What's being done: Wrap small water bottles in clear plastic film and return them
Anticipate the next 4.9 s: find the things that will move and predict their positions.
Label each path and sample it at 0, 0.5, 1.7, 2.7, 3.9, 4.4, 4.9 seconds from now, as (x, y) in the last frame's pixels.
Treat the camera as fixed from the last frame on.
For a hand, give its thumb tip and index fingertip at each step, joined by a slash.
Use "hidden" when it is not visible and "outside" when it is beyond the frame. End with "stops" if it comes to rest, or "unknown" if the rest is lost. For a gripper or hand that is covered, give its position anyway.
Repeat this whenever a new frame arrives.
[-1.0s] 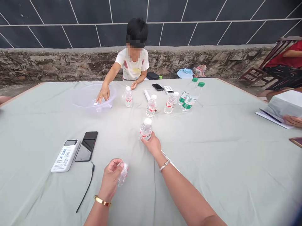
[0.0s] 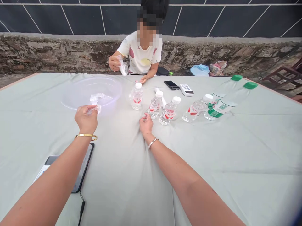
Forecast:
small water bottle with red label: (137, 96) (136, 95) hidden hidden hidden hidden outside
clear plastic film: (96, 109) (94, 101) stops
white utility knife: (200, 212) (200, 212) (200, 212) outside outside outside outside
left hand: (97, 109)/(96, 108) (109, 133)/(106, 126) unknown
right hand: (141, 120)/(143, 114) (132, 104)/(142, 100) (170, 224)/(170, 214) outside outside/(187, 211) outside outside/(152, 209)

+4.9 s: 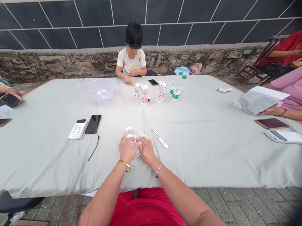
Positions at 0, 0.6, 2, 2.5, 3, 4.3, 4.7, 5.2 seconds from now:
small water bottle with red label: (132, 143) (116, 147) (136, 140) (145, 127) (144, 127) (144, 127) (144, 127) (145, 130)
clear plastic film: (137, 146) (128, 149) (119, 141) (120, 138) (120, 144) (126, 147) (124, 140) (115, 137)
left hand: (136, 144)/(134, 141) (116, 141)/(112, 138) (109, 138)/(108, 134) (109, 149)/(109, 152) (121, 136)/(117, 139) (121, 138)/(125, 149) (125, 138)/(126, 138) (115, 133)/(113, 135)
right hand: (138, 144)/(136, 140) (140, 142)/(134, 139) (134, 143)/(136, 135) (140, 133)/(147, 122) (118, 155)/(116, 146) (127, 141)/(127, 141) (127, 148)/(126, 135) (142, 137)/(147, 131)

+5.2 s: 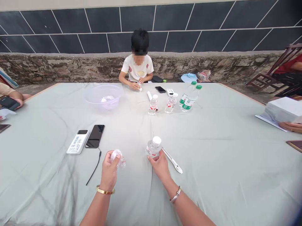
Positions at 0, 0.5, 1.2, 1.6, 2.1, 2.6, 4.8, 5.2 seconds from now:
small water bottle with red label: (139, 87) (139, 87) (139, 87) (139, 87) (139, 87) (139, 87) hidden (116, 136)
small water bottle with red label: (154, 148) (142, 108) (144, 100) stops
clear plastic film: (118, 158) (116, 158) (116, 151) (107, 119) (106, 112) (105, 99) stops
clear plastic film: (138, 88) (138, 88) (138, 88) (138, 88) (138, 88) (138, 88) hidden (126, 134)
left hand: (119, 153)/(116, 153) (118, 151)/(117, 154) (115, 146)/(116, 147) (109, 117)/(106, 115) (108, 111)/(106, 110) (99, 94)/(98, 95) unknown
right hand: (150, 156)/(155, 148) (138, 115)/(143, 112) (134, 135)/(135, 125) (136, 154)/(132, 143) (133, 154)/(129, 146) (132, 155)/(129, 147) unknown

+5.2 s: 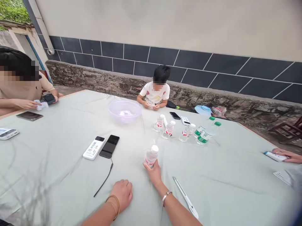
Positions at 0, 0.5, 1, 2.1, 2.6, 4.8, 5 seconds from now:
small water bottle with red label: (151, 157) (156, 194) (158, 193) (151, 187) (150, 191) (161, 224) outside
clear plastic film: (151, 156) (156, 190) (157, 190) (150, 185) (150, 193) (158, 219) (161, 225)
white utility knife: (186, 198) (186, 198) (186, 198) outside (173, 183) (178, 191) (178, 191)
left hand: (129, 190)/(130, 191) (140, 185)/(139, 173) (151, 180)/(147, 170) (143, 167)/(140, 171) (138, 169)/(141, 171) unknown
right hand: (145, 163)/(147, 159) (142, 185)/(145, 174) (164, 189)/(163, 174) outside/(158, 225) (168, 185)/(166, 178) (152, 186)/(149, 181) (150, 187)/(147, 182)

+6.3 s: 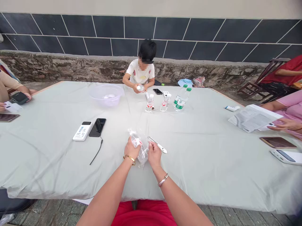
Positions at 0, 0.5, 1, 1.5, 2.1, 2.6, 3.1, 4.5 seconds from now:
small water bottle with red label: (138, 146) (140, 147) (141, 146) (140, 144) (142, 144) (133, 144) (133, 147) (147, 146)
clear plastic film: (142, 152) (144, 152) (143, 150) (141, 148) (147, 150) (140, 150) (135, 143) (127, 148)
left hand: (140, 144)/(131, 137) (144, 143)/(133, 137) (141, 141)/(134, 137) (140, 140)/(135, 135) (148, 144)/(137, 135) (135, 147)/(136, 142) (126, 142)/(125, 145) (112, 149)/(112, 144)
right hand: (150, 141)/(148, 143) (148, 150)/(151, 154) (147, 152)/(144, 148) (147, 155)/(148, 159) (157, 154)/(154, 149) (153, 159)/(143, 153) (136, 143)/(137, 143) (147, 146)/(146, 142)

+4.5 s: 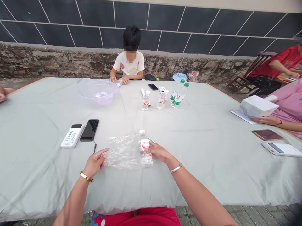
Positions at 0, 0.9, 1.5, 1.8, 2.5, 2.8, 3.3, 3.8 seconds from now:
small water bottle with red label: (145, 149) (146, 123) (146, 123) (146, 123) (146, 123) (146, 123) (142, 111) (140, 103)
clear plastic film: (124, 152) (114, 147) (114, 161) (120, 163) (124, 149) (117, 139) (102, 108) (100, 92)
left hand: (107, 155)/(106, 148) (107, 170)/(109, 171) (109, 145)/(102, 147) (114, 154)/(114, 153) (126, 153)/(127, 149) (119, 140)/(117, 138) (104, 109)/(103, 108) (100, 95)/(100, 93)
right hand: (145, 149)/(143, 144) (139, 139)/(139, 131) (117, 176)/(116, 175) (128, 166)/(124, 165) (129, 151)/(125, 149) (146, 137)/(149, 130) unknown

